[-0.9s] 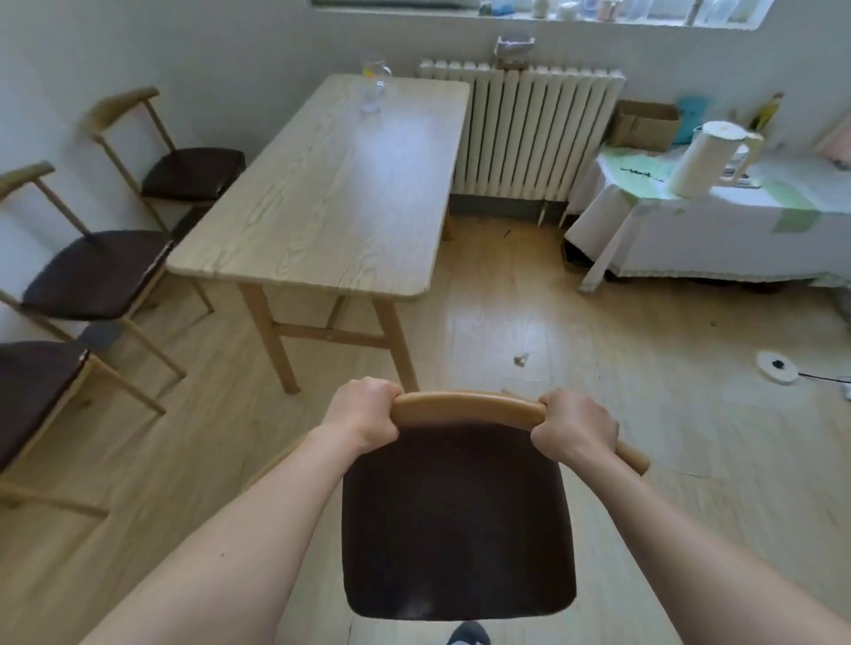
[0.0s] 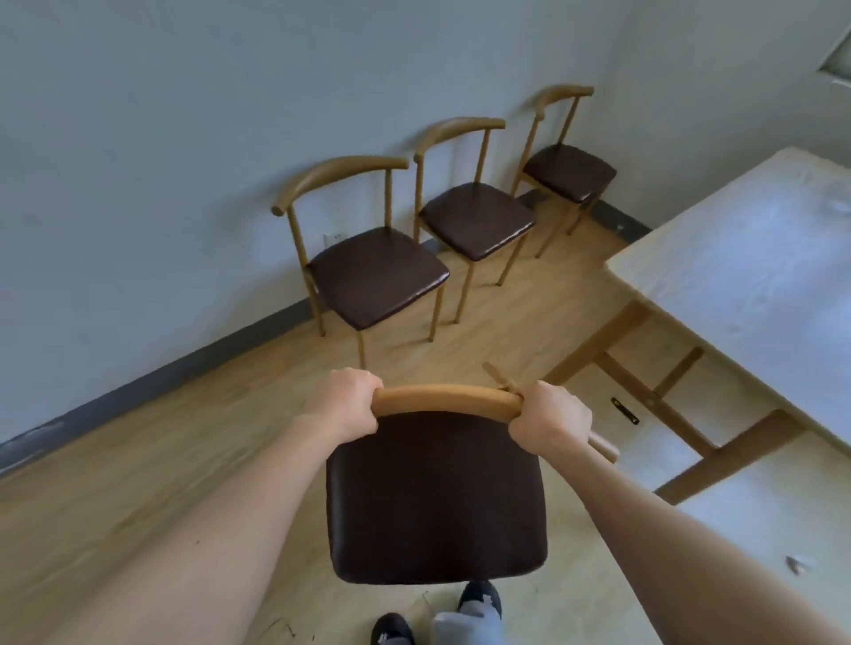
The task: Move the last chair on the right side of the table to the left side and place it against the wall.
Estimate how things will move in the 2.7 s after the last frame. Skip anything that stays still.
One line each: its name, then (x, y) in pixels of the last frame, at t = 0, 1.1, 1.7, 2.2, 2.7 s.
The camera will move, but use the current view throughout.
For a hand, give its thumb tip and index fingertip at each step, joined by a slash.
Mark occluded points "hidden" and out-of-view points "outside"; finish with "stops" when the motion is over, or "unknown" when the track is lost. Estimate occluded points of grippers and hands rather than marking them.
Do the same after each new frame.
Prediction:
wooden chair with dark brown seat: (436, 481) (227, 332) (185, 289) (159, 269) (162, 271)
left hand: (373, 421)/(386, 410) (151, 323)/(161, 309) (136, 283)/(144, 274) (118, 258)/(120, 255) (124, 244)/(127, 247)
right hand: (530, 421)/(519, 410) (263, 271)/(256, 272) (219, 234)/(216, 218) (201, 240)/(207, 222) (206, 246)/(214, 232)

